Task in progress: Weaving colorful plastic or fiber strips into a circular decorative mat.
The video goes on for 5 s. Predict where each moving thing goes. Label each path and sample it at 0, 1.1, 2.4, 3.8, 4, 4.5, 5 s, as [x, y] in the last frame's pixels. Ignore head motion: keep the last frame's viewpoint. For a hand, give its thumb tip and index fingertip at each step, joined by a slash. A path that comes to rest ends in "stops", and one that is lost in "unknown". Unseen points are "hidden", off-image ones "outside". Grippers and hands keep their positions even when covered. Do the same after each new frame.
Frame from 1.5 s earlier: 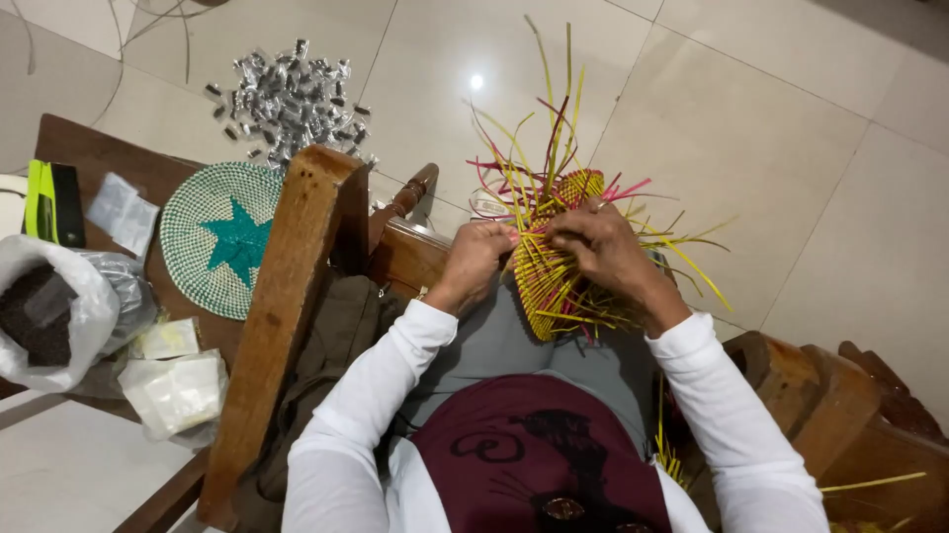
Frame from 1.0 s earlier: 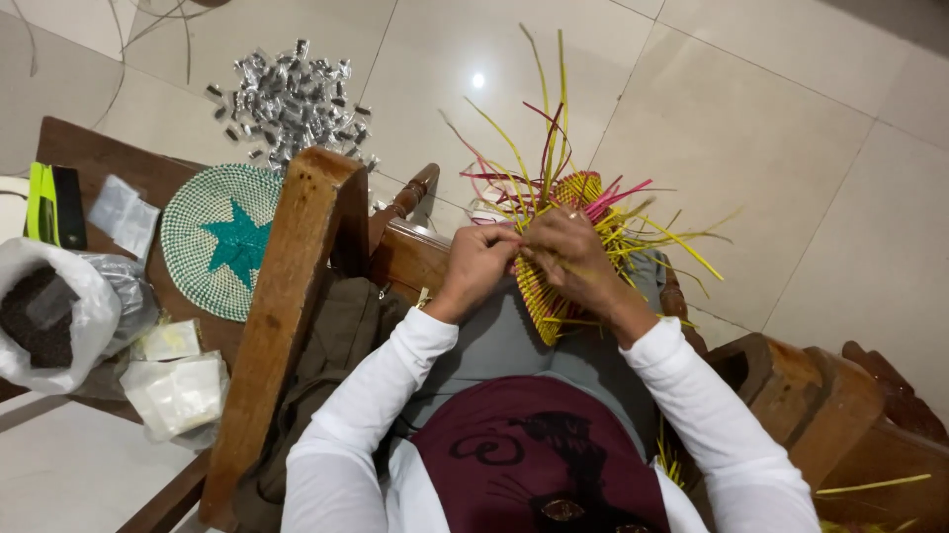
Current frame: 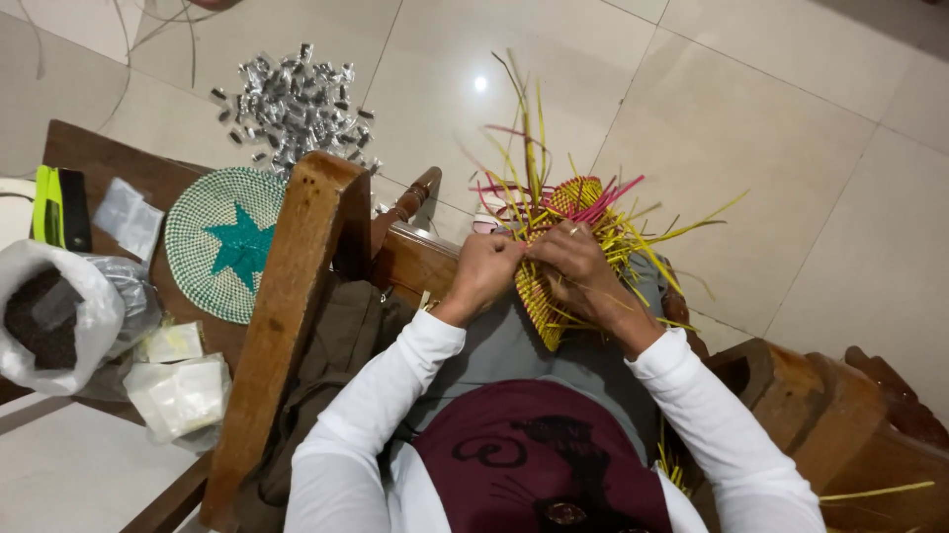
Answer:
yellow and pink woven mat with loose strips: [562, 255] [559, 251] [539, 282] [554, 280] stops
left hand: [517, 244]/[521, 254] [517, 243]/[525, 240] [490, 298]/[497, 310] [497, 296]/[503, 308] [500, 299]/[503, 310] [507, 290]/[495, 289] [496, 301]/[500, 299]
right hand: [533, 256]/[526, 260] [524, 252]/[528, 252] [509, 377]/[478, 344] [509, 298]/[511, 295] [479, 258]/[469, 239] [525, 302]/[501, 299] [498, 306]/[498, 297]

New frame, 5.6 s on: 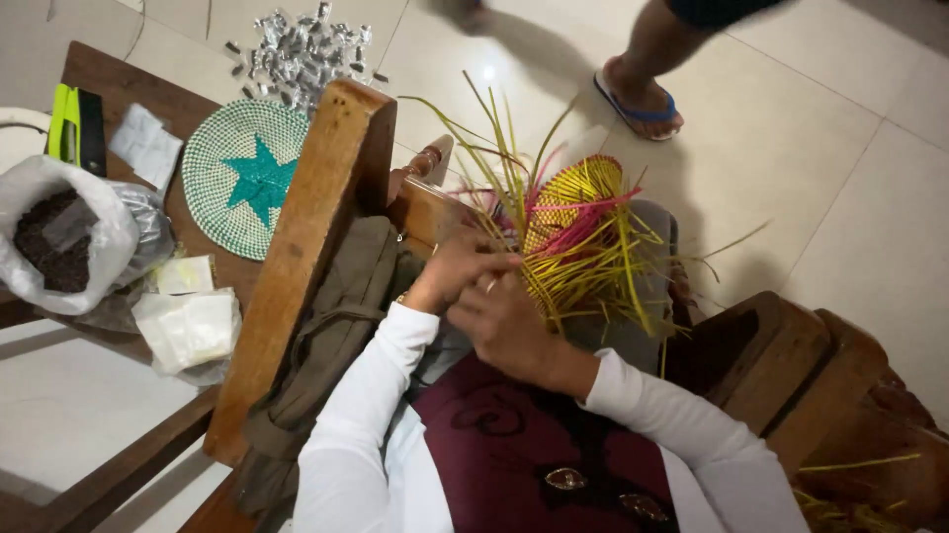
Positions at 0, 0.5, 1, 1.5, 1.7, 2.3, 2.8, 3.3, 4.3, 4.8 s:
left hand: [512, 260]/[499, 268] [508, 257]/[511, 258] [505, 242]/[507, 252] [503, 238]/[505, 252] [518, 245]/[520, 245] [510, 245]/[516, 241] [511, 243]/[512, 237] [511, 242]/[520, 241] [511, 242]/[516, 244] [518, 235]/[523, 233]
right hand: [459, 317]/[450, 315] [513, 270]/[501, 263] [511, 250]/[517, 244] [519, 232]/[529, 239] [542, 231]/[554, 235] [532, 245]/[528, 243] [518, 252]/[513, 232] [524, 261]/[520, 245] [517, 241]/[522, 230] [521, 235]/[535, 237]

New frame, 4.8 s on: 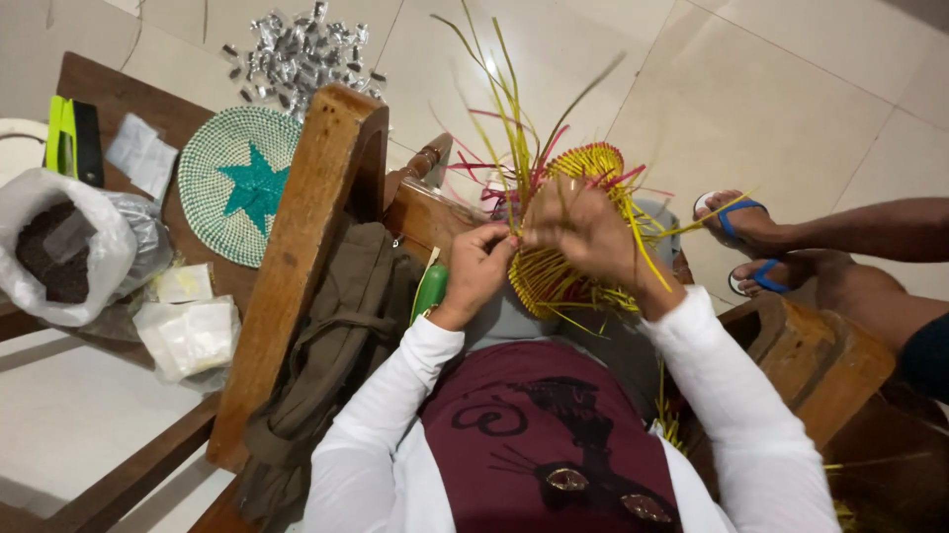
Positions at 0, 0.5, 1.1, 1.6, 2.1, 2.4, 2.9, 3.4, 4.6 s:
right hand: [516, 240]/[529, 242] [572, 281]/[545, 271] [522, 247]/[525, 229] [506, 216]/[508, 216] [524, 243]/[523, 233] [521, 249]/[516, 246] [521, 231]/[523, 220] [538, 228]/[540, 226] [472, 288]/[461, 275]

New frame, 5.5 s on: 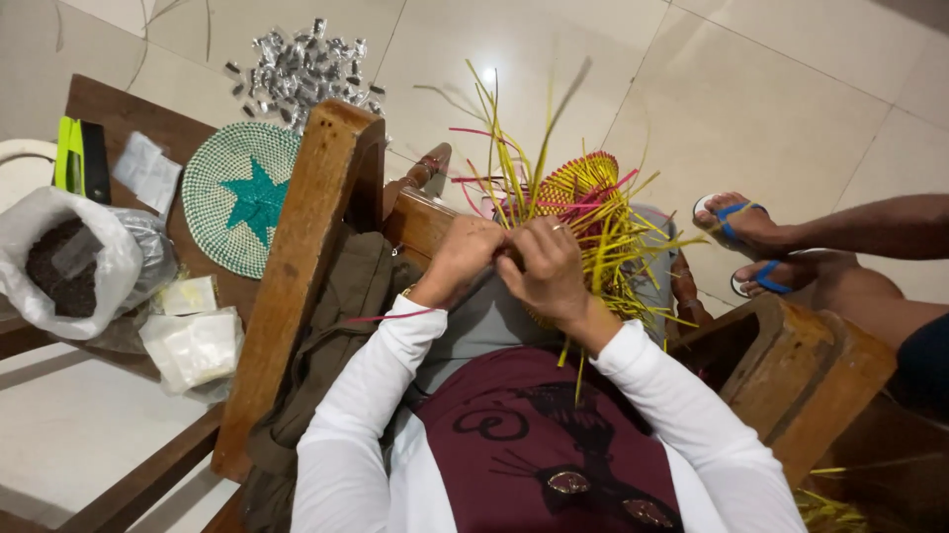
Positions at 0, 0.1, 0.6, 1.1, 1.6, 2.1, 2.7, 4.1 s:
left hand: [501, 237]/[506, 248] [501, 239]/[508, 248] [517, 240]/[520, 242] [505, 241]/[512, 242] [509, 245]/[517, 237] [511, 243]/[519, 235] [517, 238]/[527, 243] [512, 230]/[522, 233]
right hand: [499, 251]/[510, 242] [503, 244]/[506, 237] [536, 230]/[541, 234] [529, 230]/[530, 237] [514, 242]/[510, 222] [525, 228]/[517, 227] [513, 216]/[521, 218] [520, 263]/[529, 269]

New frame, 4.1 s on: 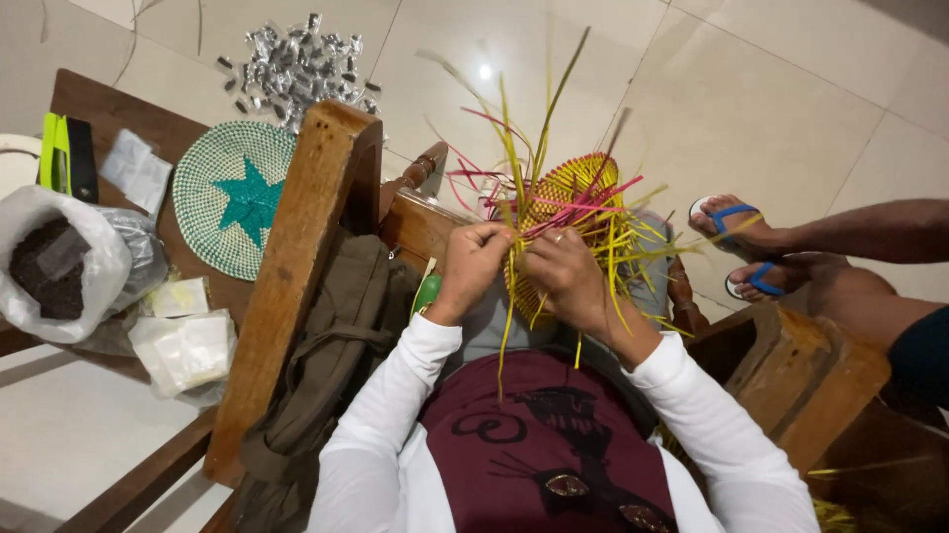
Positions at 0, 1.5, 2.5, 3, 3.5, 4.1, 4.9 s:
right hand: [519, 267]/[527, 273] [517, 310]/[511, 285] [463, 262]/[454, 267] [531, 265]/[520, 241] [518, 250]/[519, 249] [531, 223]/[539, 234] [517, 227]/[523, 227]

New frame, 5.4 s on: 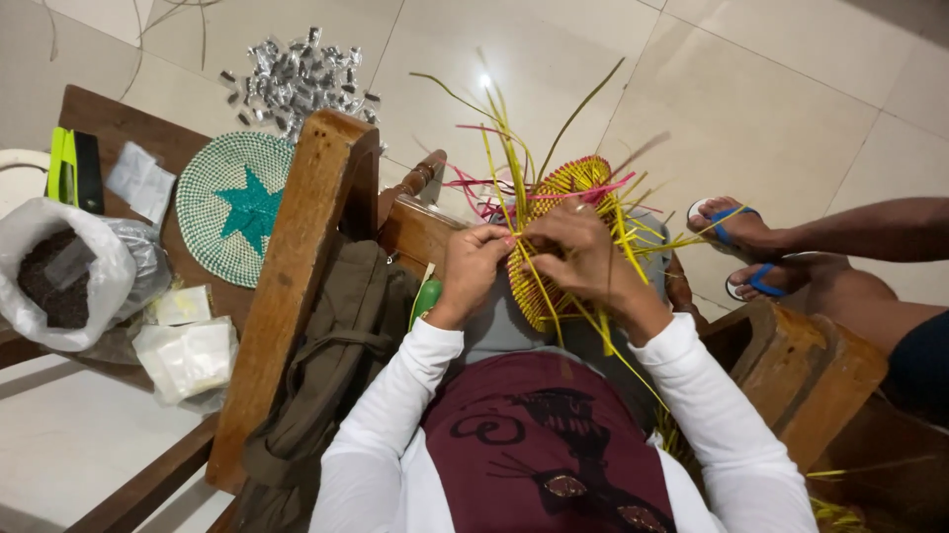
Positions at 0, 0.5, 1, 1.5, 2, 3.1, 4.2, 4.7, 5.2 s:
right hand: [524, 261]/[522, 236] [528, 250]/[519, 243] [518, 262]/[515, 256] [526, 265]/[538, 275] [513, 188]/[513, 191] [521, 261]/[527, 260] [531, 215]/[526, 220] [519, 234]/[522, 220] [528, 253]/[521, 244]

